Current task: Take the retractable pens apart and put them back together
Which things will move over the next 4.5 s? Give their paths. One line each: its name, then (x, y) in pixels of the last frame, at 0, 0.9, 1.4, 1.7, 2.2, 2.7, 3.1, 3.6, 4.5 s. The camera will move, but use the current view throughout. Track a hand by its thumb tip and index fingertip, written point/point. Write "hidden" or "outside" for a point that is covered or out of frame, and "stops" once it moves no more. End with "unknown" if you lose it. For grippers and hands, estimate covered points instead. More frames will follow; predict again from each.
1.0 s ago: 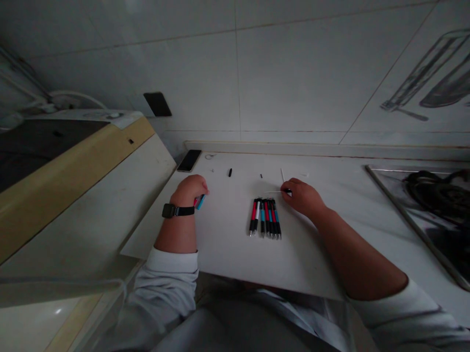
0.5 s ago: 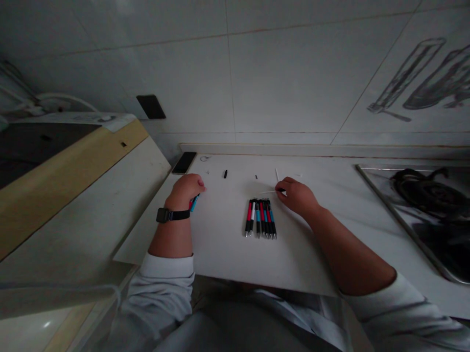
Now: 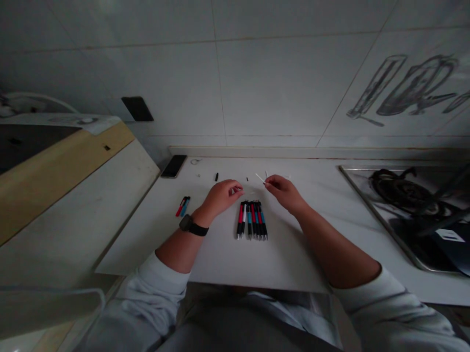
black pen grip: (269, 186) (249, 191) (244, 193) (243, 194) (243, 195) (242, 195) (242, 195) (242, 196) (247, 189)
white ink refill: (261, 179) (257, 185) (261, 183) (268, 179) (272, 180) (270, 180) stops
right hand: (265, 185)/(266, 186) (255, 189)/(258, 191) (261, 184)/(263, 185) (267, 179)/(268, 180) (276, 180)/(275, 173) (275, 190)/(273, 188) (274, 187)/(272, 185) (273, 187)/(271, 185) (253, 190)/(255, 196)

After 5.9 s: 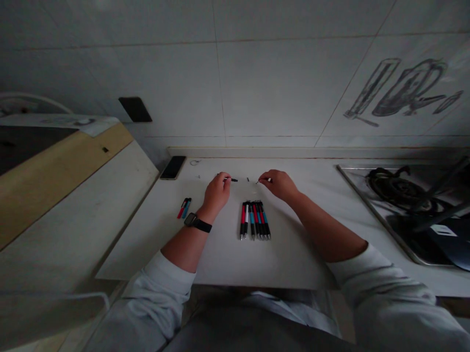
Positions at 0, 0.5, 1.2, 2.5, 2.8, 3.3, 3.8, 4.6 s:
black pen grip: (233, 180) (231, 178) (231, 178) (232, 179) (232, 180) (232, 180) (249, 189) (249, 189)
small pen spring: (258, 182) (251, 178) stops
left hand: (229, 180)/(230, 179) (227, 179)/(228, 178) (227, 178)/(229, 178) (229, 180)/(231, 178) (229, 181)/(231, 178) (229, 181)/(231, 178) (246, 191)/(246, 189) (243, 187)/(241, 194)
right hand: (262, 180)/(259, 182) (254, 177)/(252, 178) (253, 178)/(252, 178) (251, 181)/(250, 179) (251, 181)/(247, 177) (251, 181)/(247, 177) (255, 190)/(254, 193) (256, 188)/(253, 190)

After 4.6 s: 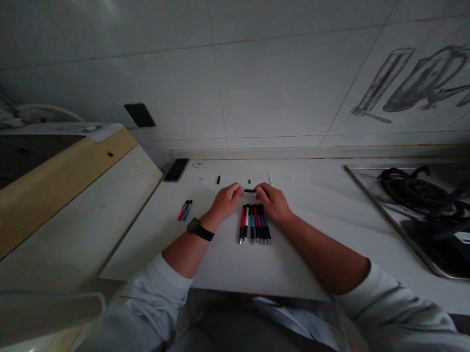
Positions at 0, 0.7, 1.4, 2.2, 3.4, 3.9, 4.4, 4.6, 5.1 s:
black pen grip: (250, 191) (250, 193) (253, 191) (254, 190) (219, 177) stops
small white pen insert: hidden hidden hidden hidden (261, 187) hidden hidden hidden (303, 177)
left hand: (243, 189)/(242, 197) (245, 190)/(242, 200) (200, 175)/(202, 176) unknown
right hand: (257, 190)/(254, 192) (254, 194)/(251, 195) (256, 193)/(253, 192) (256, 193)/(254, 190) (263, 189)/(259, 187) (258, 198)/(255, 197) (258, 195)/(256, 195) (260, 193)/(258, 193) (304, 176)/(302, 176)

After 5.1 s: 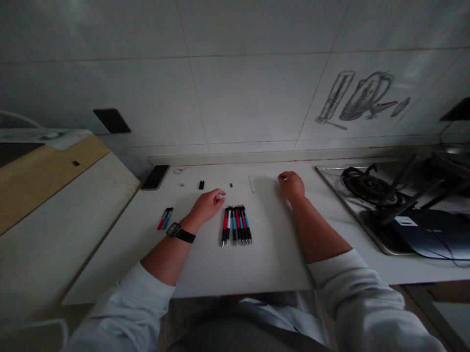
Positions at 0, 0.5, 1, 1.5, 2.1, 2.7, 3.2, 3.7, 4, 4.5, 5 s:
small white pen insert: (280, 179) (278, 181) (275, 180) (273, 180) stops
blue retractable pen: (247, 222) (247, 222) (247, 222) (247, 222) (247, 222) (251, 222) (234, 204) (230, 192) stops
black pen grip with tip: hidden hidden hidden hidden (250, 234) (255, 235) (244, 205) (248, 193) stops
left hand: (224, 200)/(226, 196) (223, 202)/(225, 197) (223, 202)/(225, 197) (224, 202)/(225, 199) (228, 203)/(232, 203) (228, 206)/(230, 207) (233, 205)/(235, 203) (221, 195)/(221, 192) stops
right hand: (281, 178)/(280, 178) (279, 181)/(279, 182) (276, 182)/(277, 182) (280, 178)/(278, 177) (245, 209)/(243, 207) (248, 213)/(245, 207) (237, 205)/(234, 197) (244, 194)/(241, 194) stops

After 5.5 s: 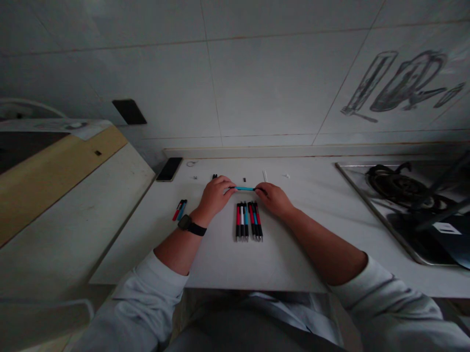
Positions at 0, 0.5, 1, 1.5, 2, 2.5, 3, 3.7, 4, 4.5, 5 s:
blue retractable pen: (245, 189) (244, 190) (241, 187) (236, 191) (227, 188) (190, 207) (185, 212) stops
black pen grip with tip: (261, 191) (261, 192) (263, 191) (264, 193) (264, 193) (264, 194) (265, 193) (265, 194) (265, 193) (259, 192) (243, 192)
white ink refill: hidden hidden (253, 188) (252, 190) (252, 188) (253, 190) (253, 189) (253, 189) (252, 188) (260, 178) (261, 183)
left hand: (237, 190)/(237, 188) (237, 191)/(238, 190) (233, 187)/(236, 185) (231, 190)/(235, 189) (223, 186)/(227, 181) (192, 197)/(194, 194) (190, 201)/(192, 199) (189, 201)/(189, 200) (189, 200)/(189, 199) (249, 191)/(248, 187) (250, 194)/(252, 190)

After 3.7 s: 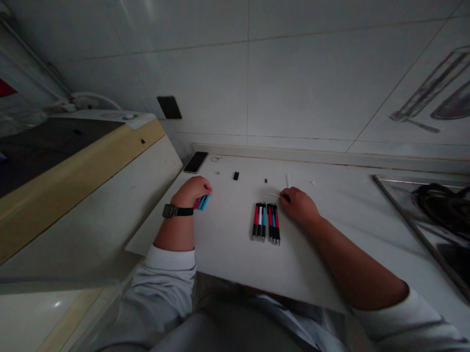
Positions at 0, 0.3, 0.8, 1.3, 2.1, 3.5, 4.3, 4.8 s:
black pen grip with tip: (286, 198) (287, 197) (281, 195) (264, 192) stops
white ink refill: (274, 191) (273, 190) (283, 181) (285, 186) (305, 177) (291, 183) (290, 181) (289, 177)
left hand: (210, 194)/(210, 193) (210, 193)/(210, 192) (270, 192)/(270, 188) (271, 195)/(274, 192) (265, 192)/(266, 192) (265, 193)/(267, 194) (265, 193)/(267, 193) (268, 191)/(269, 191)
right hand: (283, 198)/(281, 198) (283, 197)/(280, 197) (281, 186)/(281, 189) (282, 187)/(283, 189) (302, 177)/(300, 176) (295, 191)/(292, 189) (295, 190)/(290, 185) (274, 185)/(273, 186)

